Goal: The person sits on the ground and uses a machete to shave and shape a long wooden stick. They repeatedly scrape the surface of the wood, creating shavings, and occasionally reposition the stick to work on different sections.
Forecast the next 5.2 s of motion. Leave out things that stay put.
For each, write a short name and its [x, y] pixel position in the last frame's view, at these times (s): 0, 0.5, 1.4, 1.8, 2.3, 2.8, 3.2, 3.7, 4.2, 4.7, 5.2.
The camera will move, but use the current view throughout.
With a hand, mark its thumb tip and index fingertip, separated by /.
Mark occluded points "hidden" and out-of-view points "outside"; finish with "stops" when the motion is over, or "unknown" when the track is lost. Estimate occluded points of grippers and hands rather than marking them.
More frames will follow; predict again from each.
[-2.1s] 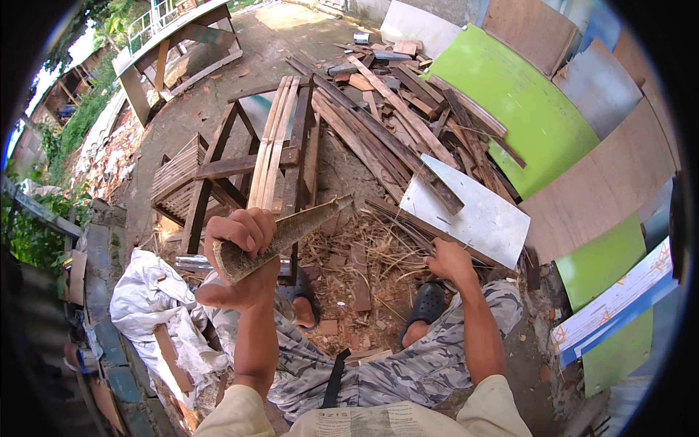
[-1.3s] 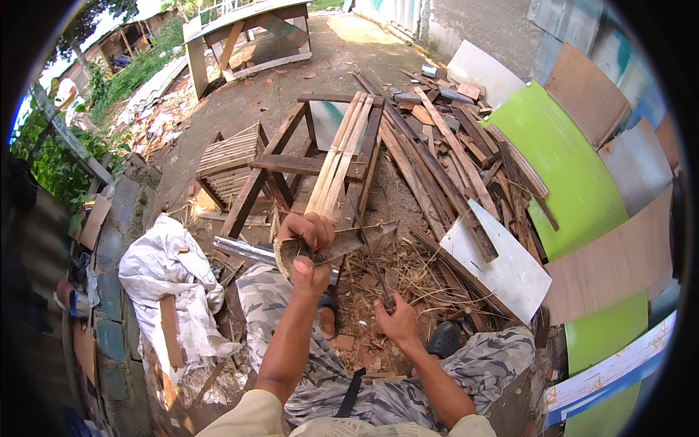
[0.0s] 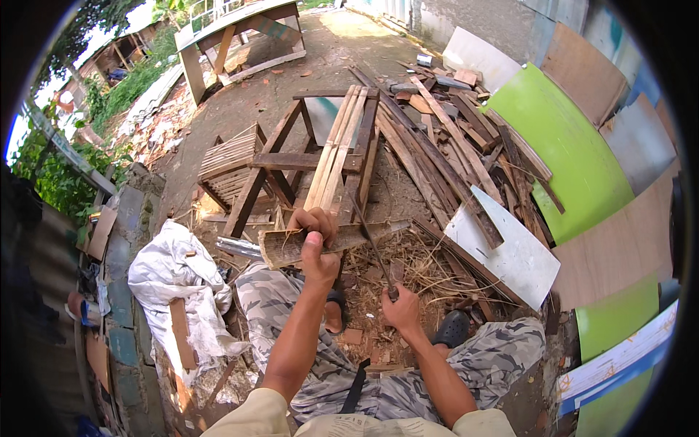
long split bamboo stick: [333, 239] [344, 242] [312, 238] [302, 214] [315, 197] [334, 226] [328, 230] [334, 230] [315, 225] [312, 221] [321, 228]
machete: [375, 249] [394, 255] [375, 254] [374, 255] [382, 252] [386, 257] [380, 255] [385, 259] [381, 251] [381, 255] [373, 256]
left hand: [316, 232]/[313, 235] [320, 244]/[315, 245] [301, 221]/[304, 228] [295, 233]/[307, 186] [343, 189]/[337, 195] [331, 212]/[325, 215] [314, 216]/[307, 221] [333, 218]/[324, 222] [316, 210]/[311, 214] [301, 207]/[297, 214] [295, 212]/[293, 220]

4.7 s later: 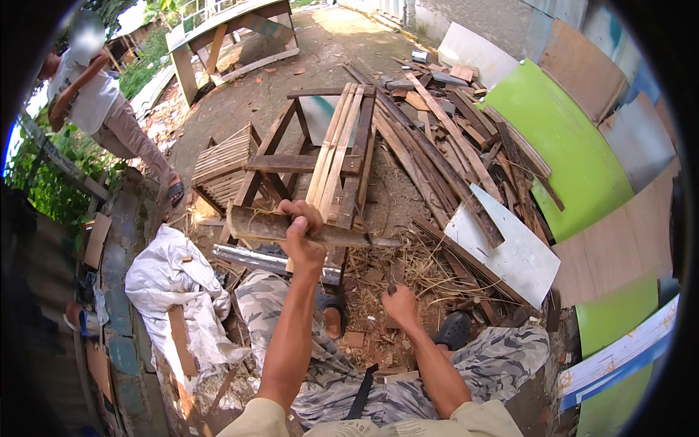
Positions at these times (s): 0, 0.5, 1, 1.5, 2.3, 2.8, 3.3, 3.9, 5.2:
long split bamboo stick: [312, 232] [322, 238] [341, 251] [352, 262] [360, 255] [358, 251] [356, 246] [353, 245] [349, 246]
machete: [381, 258] [373, 260] [366, 250] [355, 242] [381, 248] [381, 250] [379, 251] [394, 288] [396, 279]
left hand: [301, 217]/[296, 224] [294, 223]/[292, 230] [329, 254]/[315, 254] [346, 266]/[331, 263] [343, 255]/[327, 254] [344, 246]/[330, 250] [338, 240]/[324, 243] [326, 235]/[313, 238] [309, 253]/[300, 249]
right hand: [385, 292]/[391, 297] [380, 297]/[385, 300] [378, 301]/[382, 306] [368, 297]/[374, 298] [378, 297]/[383, 302] [378, 293]/[384, 299] [380, 293]/[384, 298] [400, 318]/[399, 325] [402, 303]/[407, 309]

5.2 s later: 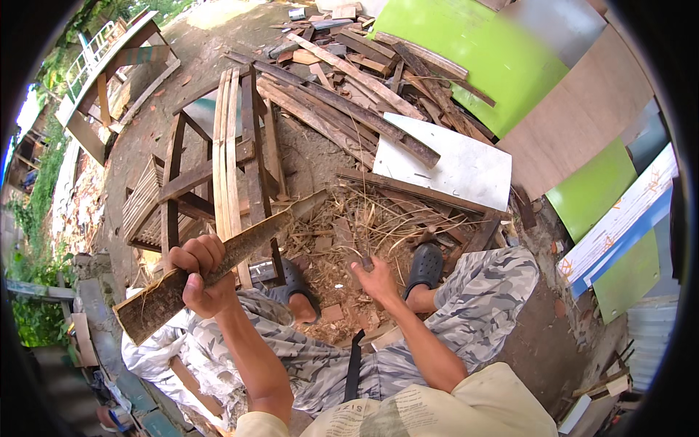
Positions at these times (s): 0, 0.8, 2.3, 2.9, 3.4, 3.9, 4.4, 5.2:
machete: [336, 243] [268, 243] [309, 229] [270, 233] [250, 237] [241, 245] [254, 236] [329, 227]
left hand: [195, 279]/[195, 274] [198, 295]/[198, 289] [212, 272]/[209, 273] [200, 267]/[197, 269] [199, 267]/[196, 269] [203, 270]/[199, 272] [204, 268]/[200, 269] [186, 262]/[186, 266]
right hand: [352, 265]/[363, 267] [305, 280]/[314, 280] [326, 268]/[332, 266] [308, 280]/[314, 274] [302, 278]/[309, 272] [301, 282]/[307, 273] [311, 272]/[316, 267] [344, 267]/[354, 273]

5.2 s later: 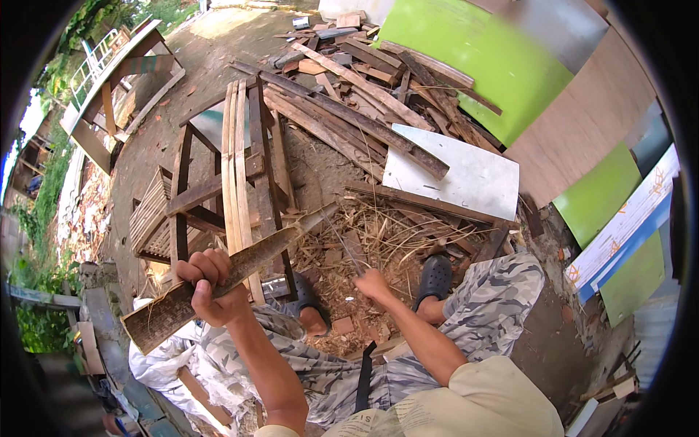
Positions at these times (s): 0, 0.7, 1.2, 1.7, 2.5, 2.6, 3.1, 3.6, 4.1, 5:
long split bamboo stick: [242, 263] [202, 277] [215, 279] [244, 273] [246, 270] [244, 272] [250, 273] [247, 264] [243, 266] [251, 262]
machete: [339, 240] [387, 248] [385, 257] [275, 264] [282, 254] [257, 271] [310, 242] [300, 244] [315, 235] [296, 242]
left hand: [202, 284]/[201, 286] [140, 335]/[134, 275] [138, 309]/[164, 304] [163, 317]/[188, 304] [175, 328]/[186, 315] [176, 331]/[187, 318] [187, 331]/[195, 317] [184, 327]/[192, 316] [173, 323]/[183, 316] [170, 306]/[182, 303]
right hand: [354, 280]/[364, 285] [395, 284]/[405, 286] [388, 292]/[400, 297] [317, 312]/[330, 310] [324, 302]/[331, 292] [319, 310]/[328, 301] [340, 276]/[348, 274] [337, 281]/[345, 278] [352, 262]/[360, 259] [331, 284]/[337, 284]

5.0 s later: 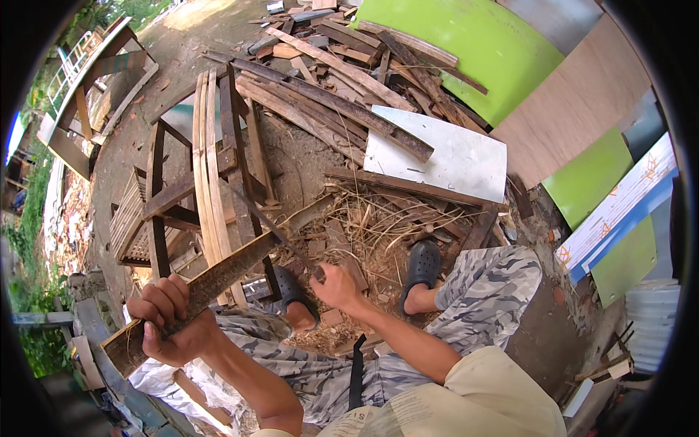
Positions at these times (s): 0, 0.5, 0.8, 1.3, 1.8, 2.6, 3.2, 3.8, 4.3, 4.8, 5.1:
long split bamboo stick: [226, 271] [228, 281] [233, 287] [229, 280] [230, 274] [199, 282] [198, 289] [176, 355] [194, 327] [198, 293] [207, 282]
machete: [278, 235] [268, 249] [309, 239] [279, 246] [272, 240] [279, 247] [326, 221] [328, 268] [336, 268] [304, 266] [333, 260]
left hand: [146, 328]/[159, 321] [143, 326]/[159, 323] [157, 331]/[171, 325] [145, 324]/[161, 322] [142, 325]/[157, 323] [134, 313]/[148, 314] [135, 314]/[151, 315] [81, 424]/[88, 360] [102, 413]/[79, 293] [156, 279]/[172, 284] [153, 266]/[169, 278]
right hand: [318, 278]/[323, 277] [310, 290]/[316, 283] [328, 285]/[334, 283] [320, 283]/[330, 280] [319, 274]/[327, 270] [325, 268]/[330, 263] [353, 249]/[361, 249] [359, 306]/[368, 303] [360, 305]/[372, 305] [343, 308]/[352, 306] [357, 294]/[364, 295]

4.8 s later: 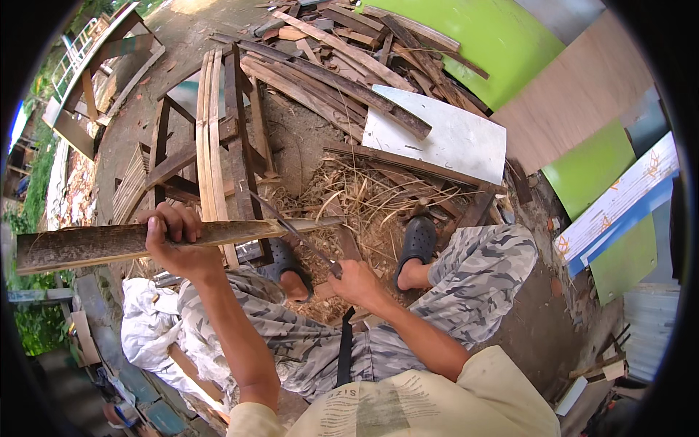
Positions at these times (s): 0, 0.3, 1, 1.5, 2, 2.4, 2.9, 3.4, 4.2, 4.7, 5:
long split bamboo stick: [188, 237] [198, 228] [201, 229] [205, 239] [206, 237] [202, 234] [200, 222] [201, 224] [203, 241] [200, 246] [202, 247]
machete: [297, 233] [327, 231] [281, 230] [276, 232] [282, 231] [305, 231] [299, 228] [303, 230] [332, 237] [296, 230] [293, 231]
left hand: [150, 220]/[165, 228] [149, 209]/[163, 223] [143, 214]/[156, 225] [143, 231]/[155, 241] [140, 227]/[151, 236] [136, 218]/[147, 231] [137, 203]/[147, 218] [137, 206]/[147, 220] [140, 238]/[152, 245] [143, 250]/[153, 250] [145, 259]/[156, 255]
right hand: [333, 276]/[342, 275] [349, 265]/[356, 267] [327, 270]/[333, 269] [319, 268]/[325, 266] [324, 267]/[330, 265] [338, 265]/[344, 263] [336, 265]/[342, 263] [345, 266]/[350, 263] [340, 273]/[345, 276] [321, 273]/[330, 274] [321, 275]/[329, 274]

